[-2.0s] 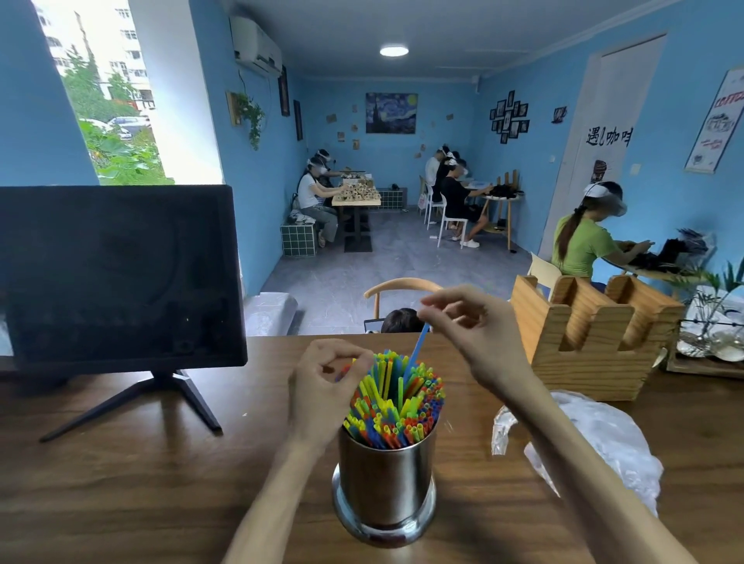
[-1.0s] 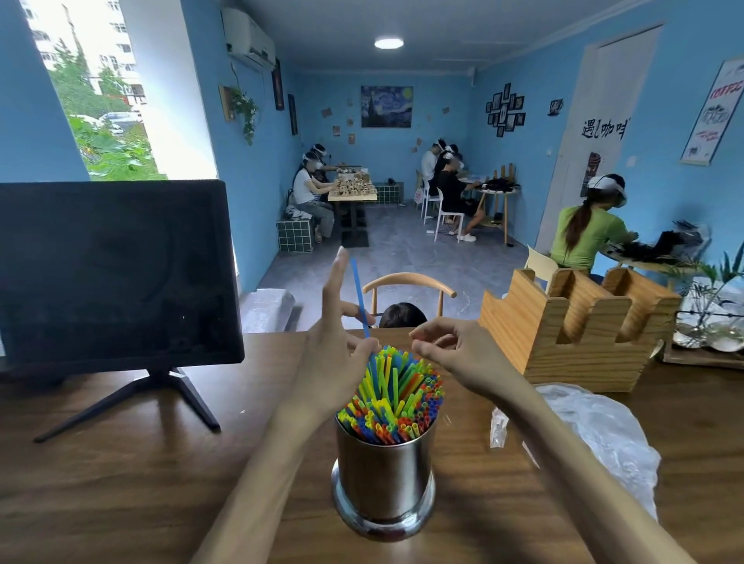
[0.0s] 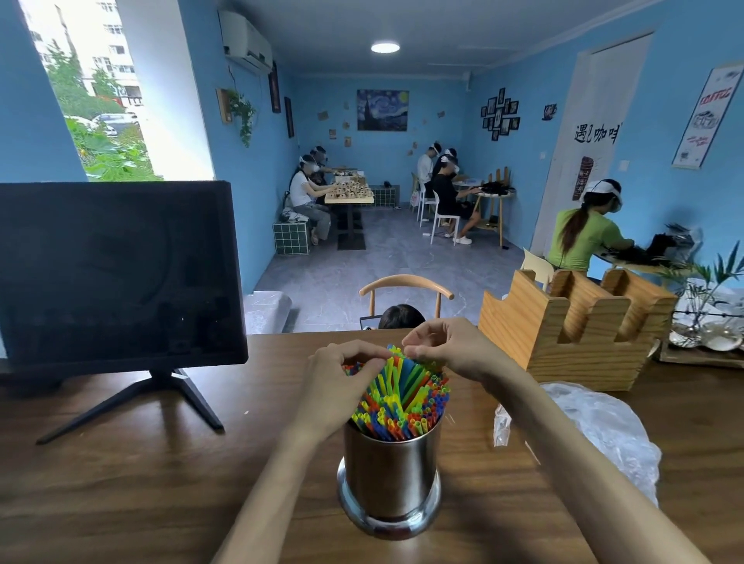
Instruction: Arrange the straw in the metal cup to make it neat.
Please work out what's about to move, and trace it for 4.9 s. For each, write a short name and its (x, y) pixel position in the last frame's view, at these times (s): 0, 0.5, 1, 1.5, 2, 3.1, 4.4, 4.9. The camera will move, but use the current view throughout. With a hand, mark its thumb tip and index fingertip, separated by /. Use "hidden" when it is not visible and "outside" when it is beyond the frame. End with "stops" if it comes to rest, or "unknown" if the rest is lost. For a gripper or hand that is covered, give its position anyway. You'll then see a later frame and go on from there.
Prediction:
green straw: hidden hidden (403, 338) (410, 254) (413, 291) (376, 281) hidden hidden
red straw: hidden hidden hidden (353, 361) (357, 356) (378, 307) hidden hidden
left hand: (382, 356)/(395, 354) (379, 351)/(388, 336) (368, 350)/(367, 355) (355, 330)/(360, 336) (361, 339)/(365, 330) (385, 291)/(375, 259) (344, 320)/(350, 329) (358, 355)/(355, 373)
right hand: (405, 348)/(406, 350) (394, 343)/(395, 352) (413, 298)/(413, 309) (449, 252)/(450, 276) (414, 332)/(412, 317) (377, 346)/(381, 355) (403, 338)/(397, 348) (402, 348)/(399, 353)

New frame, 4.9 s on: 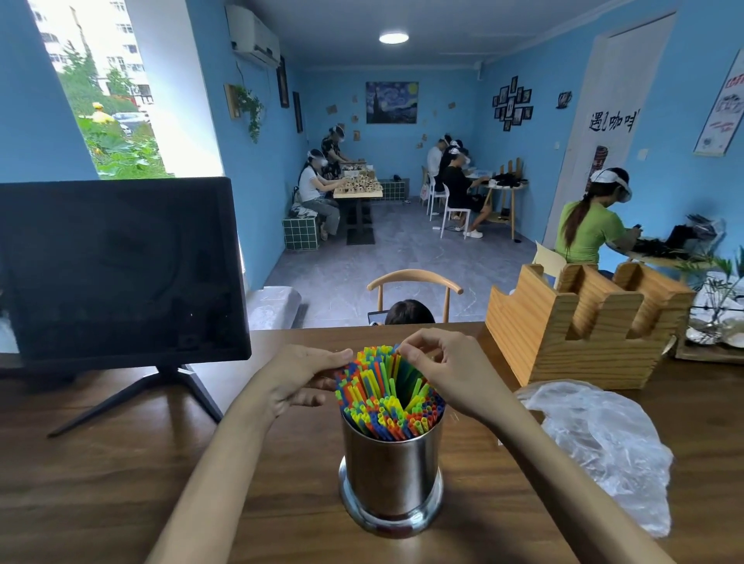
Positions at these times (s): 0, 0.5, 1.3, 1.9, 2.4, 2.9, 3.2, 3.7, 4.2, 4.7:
red straw: hidden (338, 332) (426, 271) hidden hidden hidden hidden hidden hidden hidden
left hand: (357, 352)/(354, 370) (328, 263)/(336, 277) (379, 359)/(389, 349) (357, 363)/(354, 367) (355, 364)/(355, 366) (362, 358)/(361, 364) (356, 335)/(362, 336) (353, 372)/(347, 377) (345, 377)/(352, 384) (348, 355)/(349, 357)
right hand: (402, 346)/(399, 350) (399, 332)/(396, 338) (418, 269)/(408, 260) (396, 346)/(396, 345) (395, 360)/(392, 356) (396, 362)/(393, 359) stops

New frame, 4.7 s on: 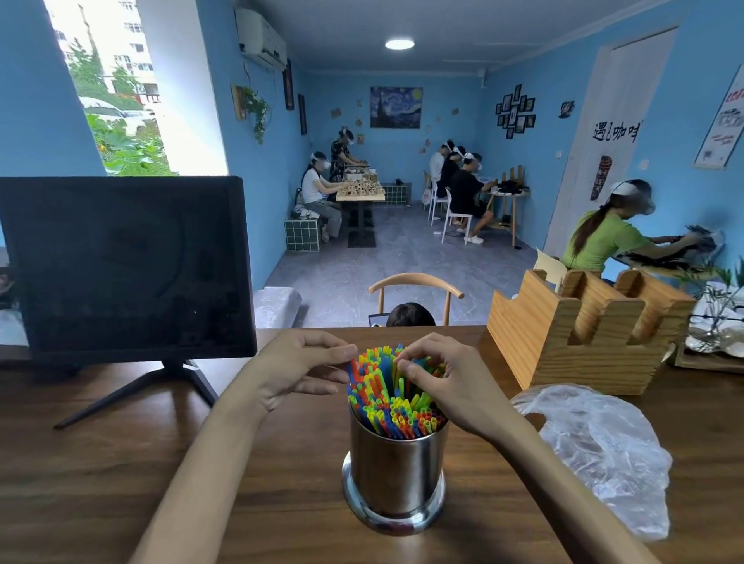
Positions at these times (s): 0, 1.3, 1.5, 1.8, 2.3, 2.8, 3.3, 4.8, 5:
red straw: hidden (369, 292) (352, 266) (353, 274) (392, 269) (423, 301) hidden hidden hidden
yellow straw: hidden hidden hidden hidden hidden hidden hidden (416, 275) (399, 275)
left hand: (357, 352)/(357, 354) (294, 286)/(300, 288) (271, 263)/(275, 265) (275, 247)/(275, 249) (343, 293)/(336, 304) (365, 345)/(368, 347) (347, 353)/(350, 354) (370, 294)/(379, 332) (383, 267)/(409, 297)
right hand: (401, 364)/(398, 362) (445, 288)/(453, 270) (435, 293)/(472, 244) (418, 303)/(448, 238) (427, 288)/(431, 265) (419, 295)/(449, 243) (399, 353)/(391, 341) (455, 210)/(450, 217) (419, 260)/(415, 257)

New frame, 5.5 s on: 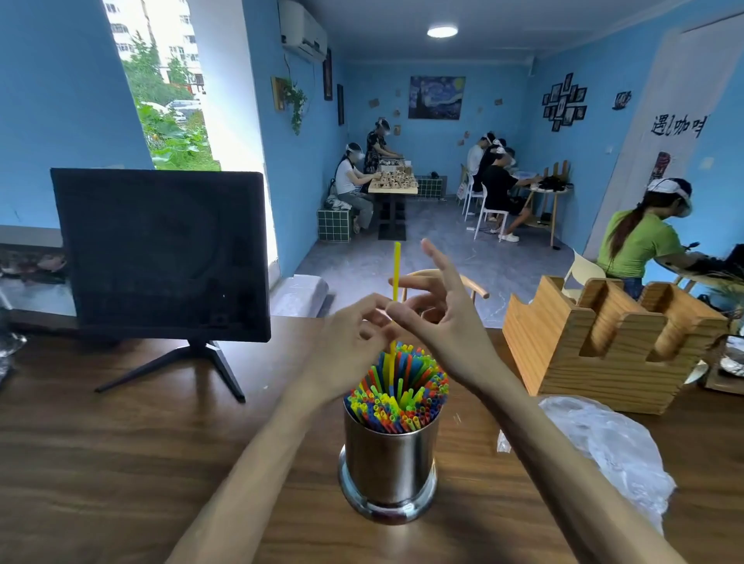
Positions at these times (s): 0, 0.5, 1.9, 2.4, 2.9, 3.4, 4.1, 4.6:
bunch of green and yellow straws: hidden hidden (387, 328) (396, 276) (357, 274) (359, 293) (343, 288) (330, 291)
left hand: (398, 323)/(402, 315) (379, 337)/(382, 340) (387, 295)/(387, 297) (369, 240)/(381, 288) (356, 251)/(371, 259) (375, 293)/(349, 216) (356, 277)/(307, 200) (348, 282)/(291, 209)
right hand: (387, 303)/(418, 244) (391, 344)/(396, 357) (399, 283)/(401, 289) (407, 233)/(410, 212) (385, 318)/(381, 308) (389, 341)/(387, 339) (360, 348)/(382, 344) (367, 348)/(372, 341)

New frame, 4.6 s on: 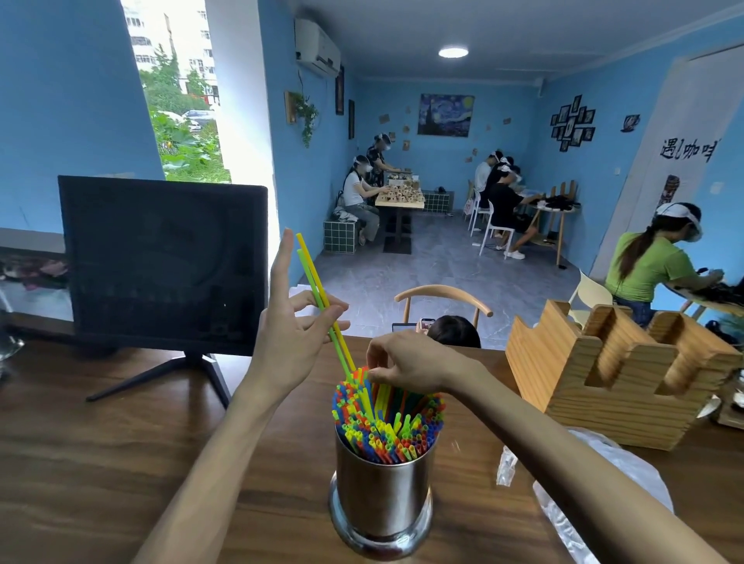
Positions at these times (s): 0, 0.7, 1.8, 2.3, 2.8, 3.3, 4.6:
bunch of green and yellow straws: (328, 312) (334, 294) (422, 296) (410, 314) (410, 314) (410, 312) (407, 318)
blue straw: hidden (374, 375) (426, 293) (410, 314) (409, 316) (410, 314) (410, 324)
left hand: (346, 303)/(291, 227) (355, 294)/(297, 215) (410, 316)/(411, 309) (411, 320)/(413, 321) (423, 321)/(411, 321) (417, 329)/(412, 322) (403, 325)/(405, 313)
right hand: (365, 370)/(370, 362) (374, 352)/(379, 357) (462, 247)/(460, 254) (414, 283)/(418, 274) (411, 287)/(407, 286) (410, 289)/(416, 284) (413, 289)/(425, 248)

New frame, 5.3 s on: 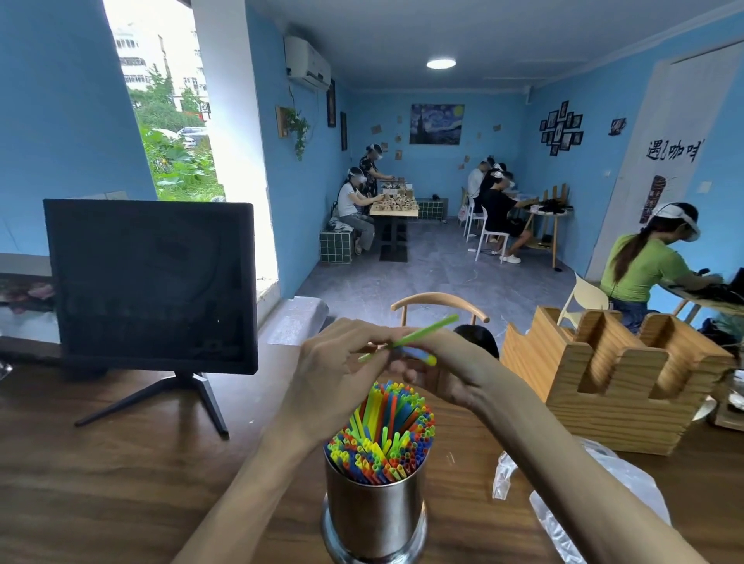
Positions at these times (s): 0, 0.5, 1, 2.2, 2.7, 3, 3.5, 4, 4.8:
bunch of green and yellow straws: (407, 342) (388, 345) hidden hidden hidden hidden hidden hidden hidden
blue straw: (409, 352) (388, 351) hidden hidden hidden hidden hidden hidden hidden
left hand: (394, 345)/(402, 328) (393, 363)/(394, 357) (379, 383)/(391, 378) (382, 393)/(393, 382) stops
right hand: (383, 343)/(379, 347) (397, 298)/(393, 250) (366, 372)/(346, 365) (416, 393)/(416, 406) (408, 385)/(404, 391) (405, 386)/(406, 393) (409, 379)/(410, 387) (410, 383)/(411, 388) (434, 310)/(431, 318)

